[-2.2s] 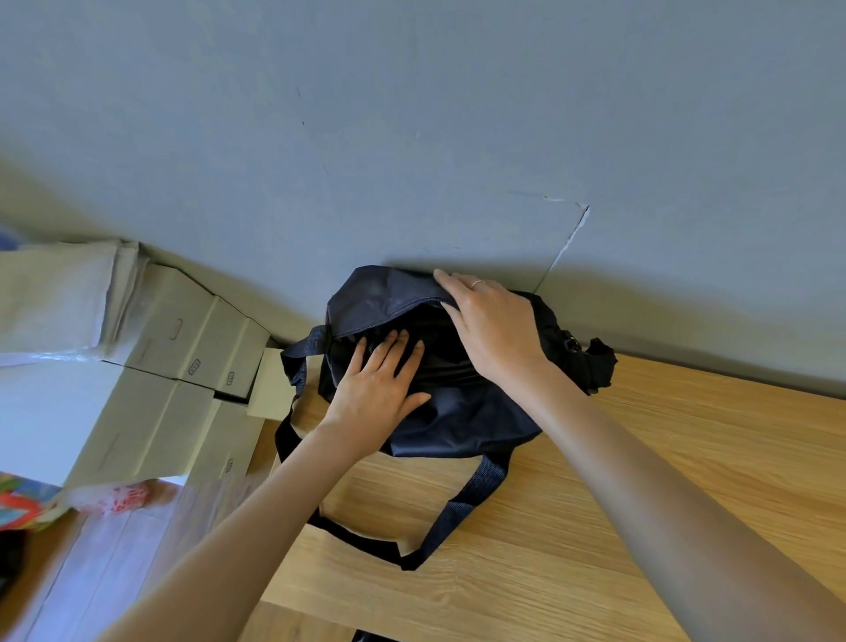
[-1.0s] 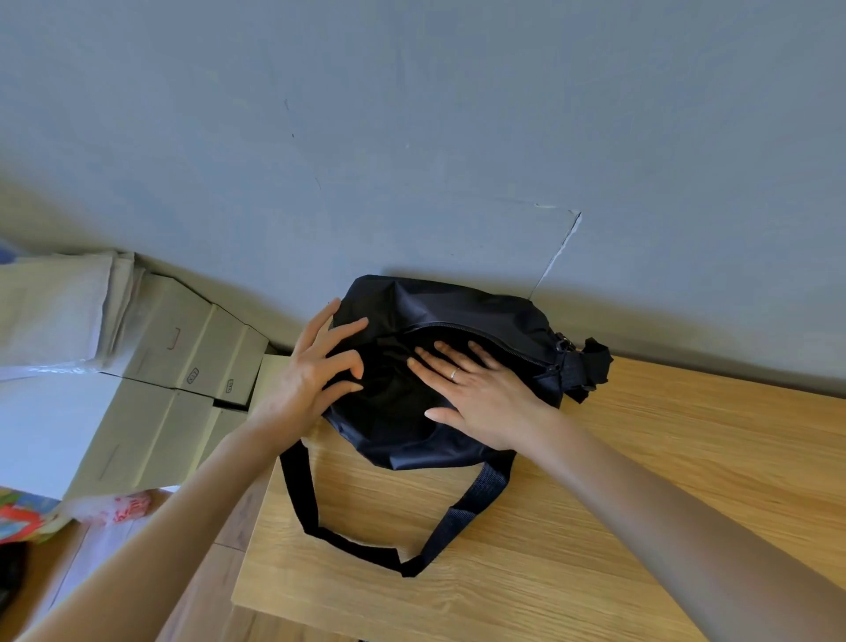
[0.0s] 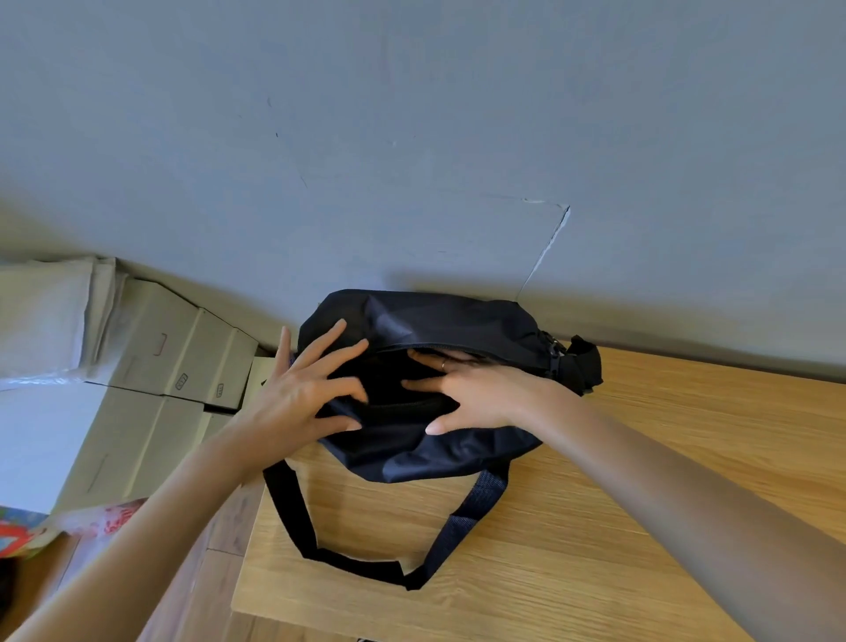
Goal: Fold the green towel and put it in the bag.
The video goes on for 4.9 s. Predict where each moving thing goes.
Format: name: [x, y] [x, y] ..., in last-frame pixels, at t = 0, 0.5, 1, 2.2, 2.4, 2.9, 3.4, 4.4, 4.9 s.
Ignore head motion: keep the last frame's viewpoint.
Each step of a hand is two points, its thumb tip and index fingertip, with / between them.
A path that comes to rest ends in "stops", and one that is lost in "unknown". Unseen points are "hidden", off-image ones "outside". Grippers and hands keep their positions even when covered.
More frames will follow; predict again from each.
black shoulder bag: [420, 379] [426, 380] [415, 373] [319, 347] stops
black T-shirt: hidden hidden hidden outside outside outside outside [813, 552] [788, 545]
left hand: [359, 419]/[361, 409] [426, 418]/[419, 387] [433, 430]/[438, 401] outside outside outside outside [709, 537]/[675, 496] [720, 471]/[697, 465]
right hand: [425, 426]/[398, 380] [477, 474]/[454, 426] [521, 464]/[497, 395] outside outside outside outside outside/[835, 488] [829, 492]/[810, 469]

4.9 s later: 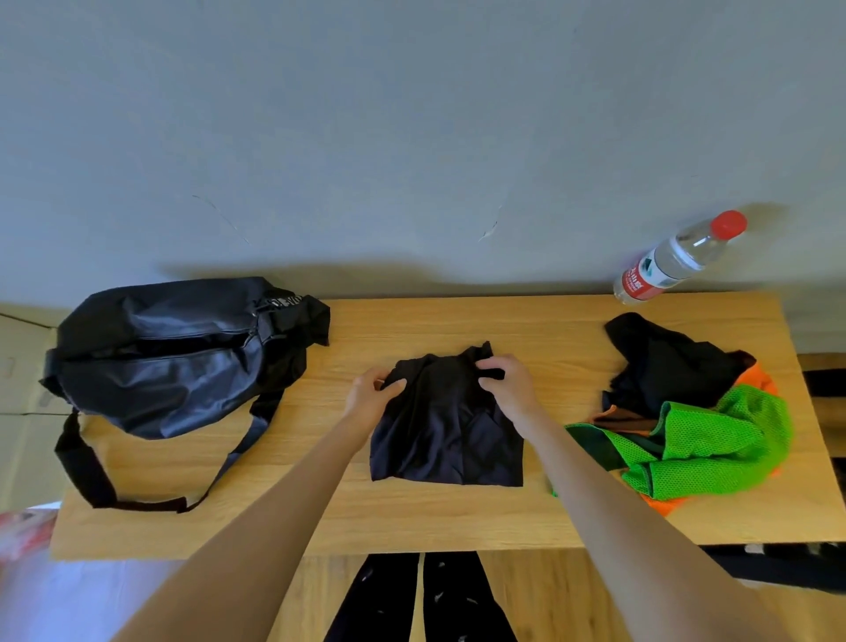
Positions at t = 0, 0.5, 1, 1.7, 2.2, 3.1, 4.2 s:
black T-shirt: [446, 421] [461, 346] [447, 401] [448, 402] [453, 406] [460, 424] [456, 405]
left hand: [402, 378]/[397, 377] [349, 306]/[345, 303] [346, 449]/[353, 431] [376, 388]/[366, 360] [351, 377]/[348, 380] [389, 398]/[397, 372] [483, 289]/[474, 278]
right hand: [481, 378]/[476, 364] [577, 298]/[579, 285] [547, 465]/[534, 441] [503, 374]/[511, 360] [552, 371]/[561, 373] [568, 385]/[562, 356] [502, 291]/[476, 217]

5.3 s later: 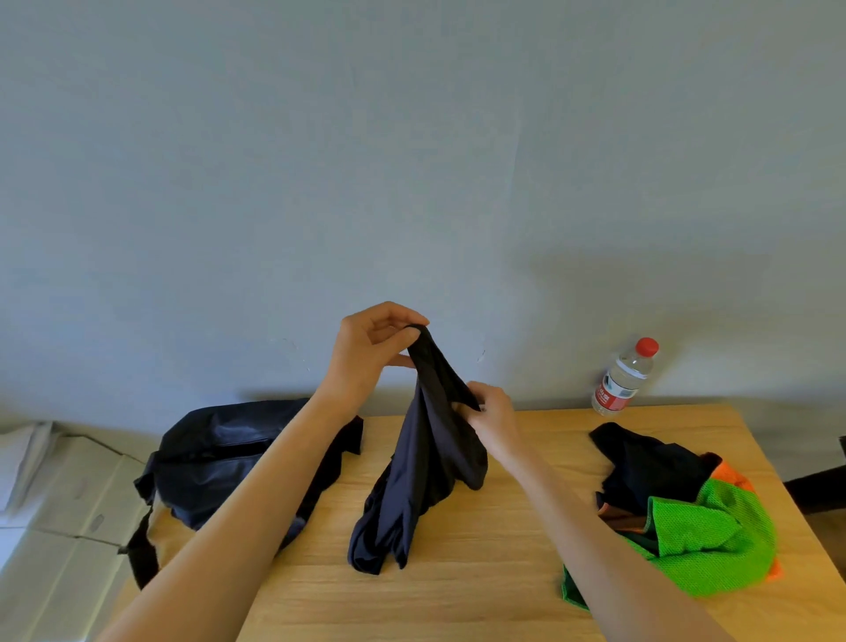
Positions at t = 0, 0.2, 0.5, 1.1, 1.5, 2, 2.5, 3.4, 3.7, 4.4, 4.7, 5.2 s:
black T-shirt: [423, 457] [417, 436] [412, 420] [419, 437] [421, 430] [435, 341] [475, 344] [462, 525] [464, 530] [464, 516] stops
left hand: [411, 332]/[426, 323] [381, 311]/[394, 302] [345, 278]/[354, 268] [290, 328]/[298, 319] [275, 329]/[284, 321] [224, 217]/[235, 210] [179, 214]/[194, 205] [302, 588]/[309, 577] [319, 617]/[327, 609] [368, 478]/[362, 462] [371, 444]/[357, 427] [370, 434]/[368, 435]
right hand: [450, 403]/[452, 408] [462, 412]/[467, 415] [487, 435]/[485, 441] [591, 448]/[582, 444] [607, 385]/[596, 374] [665, 233]/[668, 224] [777, 199]/[801, 202] [629, 579]/[628, 578] [612, 606]/[613, 605] [552, 471]/[551, 465] [542, 439]/[551, 429] [529, 425]/[533, 425]

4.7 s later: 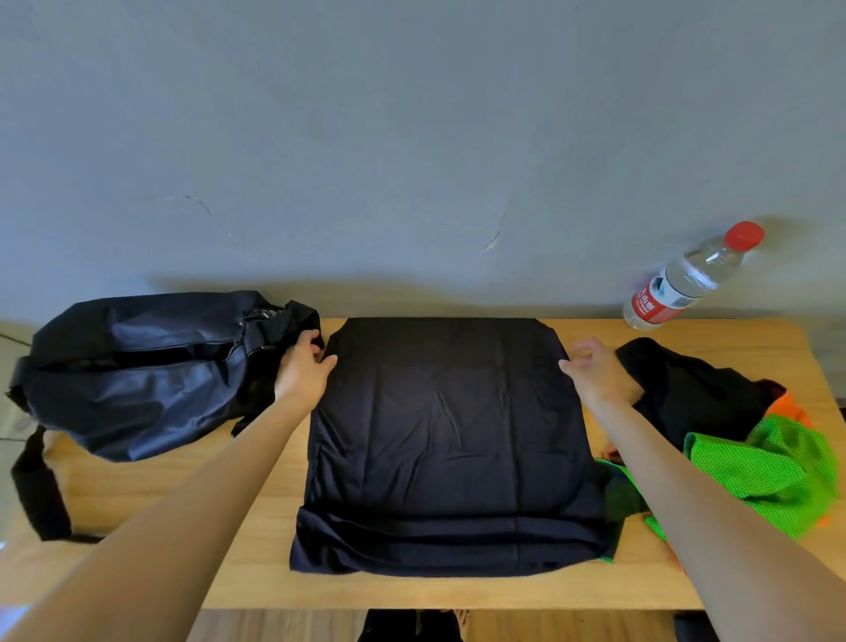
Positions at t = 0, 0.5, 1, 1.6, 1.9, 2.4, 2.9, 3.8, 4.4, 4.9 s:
black T-shirt: [449, 443] [449, 443] [451, 442] [459, 439] [476, 402] [498, 284] [498, 377] [471, 523] [455, 474] [458, 472]
left hand: [334, 356]/[316, 332] [335, 343]/[332, 343] [322, 333]/[323, 331] [342, 327]/[346, 337] [316, 292]/[318, 288] [201, 189]/[209, 192] [193, 384]/[187, 386] [278, 529]/[277, 528] [300, 436]/[297, 444] [347, 458]/[335, 424]
right hand: [562, 358]/[573, 346] [543, 338]/[548, 339] [561, 334]/[567, 326] [583, 329]/[582, 317] [635, 303]/[635, 285] [779, 190]/[759, 141] [773, 370]/[767, 349] [657, 504]/[654, 505] [569, 398]/[571, 399] [542, 405]/[548, 374]

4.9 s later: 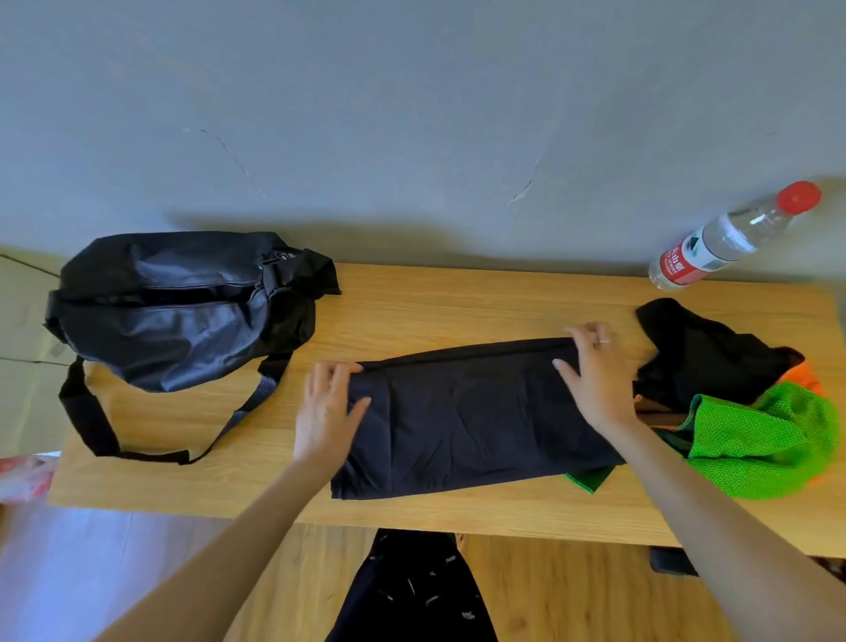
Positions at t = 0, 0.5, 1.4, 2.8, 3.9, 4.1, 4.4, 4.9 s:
black T-shirt: [469, 418] [458, 397] [458, 362] [443, 359] [377, 361] [385, 358] [406, 360] [469, 382]
left hand: [365, 401]/[355, 370] [401, 430]/[405, 362] [537, 445]/[550, 410] [505, 410]/[522, 405] [308, 391]/[318, 374] [351, 382]/[360, 339] [385, 388]/[385, 332] [440, 392]/[439, 348]
right hand: [556, 361]/[565, 332] [506, 408]/[505, 347] [584, 358]/[592, 320] [553, 305]/[557, 287] [362, 325]/[354, 294] [387, 360]/[379, 316] [414, 375]/[415, 326] [485, 381]/[487, 331]

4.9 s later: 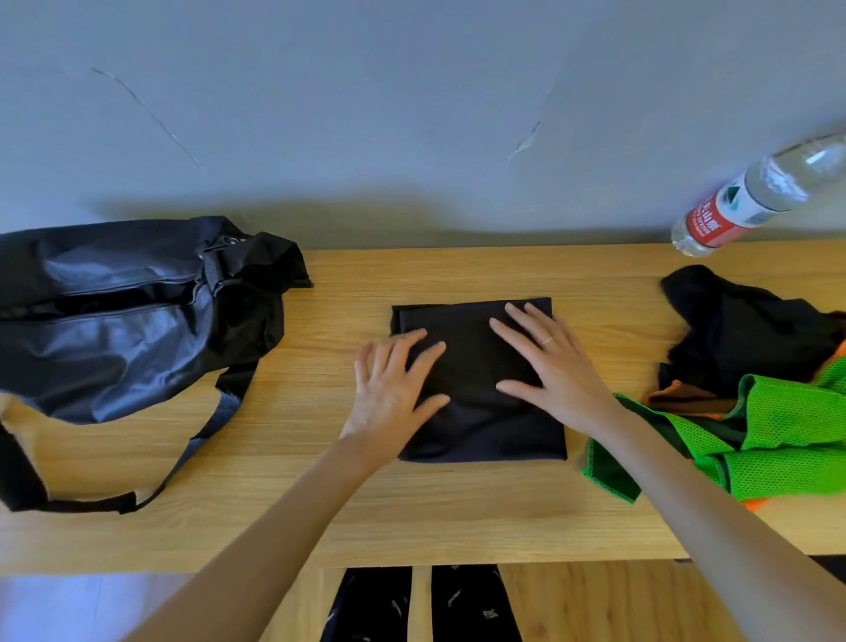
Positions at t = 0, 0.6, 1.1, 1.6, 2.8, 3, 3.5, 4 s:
black T-shirt: [476, 381] [478, 382] [484, 374] [478, 399] [501, 405] [498, 400] [297, 367] outside
left hand: [443, 396]/[436, 342] [420, 320]/[415, 304] [419, 342]/[425, 323] [399, 419]/[414, 408] [421, 393]/[405, 360] [404, 390]/[419, 379] [213, 400]/[204, 332] outside
right hand: [496, 378]/[493, 317] [533, 313]/[535, 304] [562, 335]/[557, 320] [548, 435]/[548, 427] [571, 378]/[591, 348] [578, 368]/[562, 374] [391, 372]/[373, 312] [87, 312]/[46, 255]

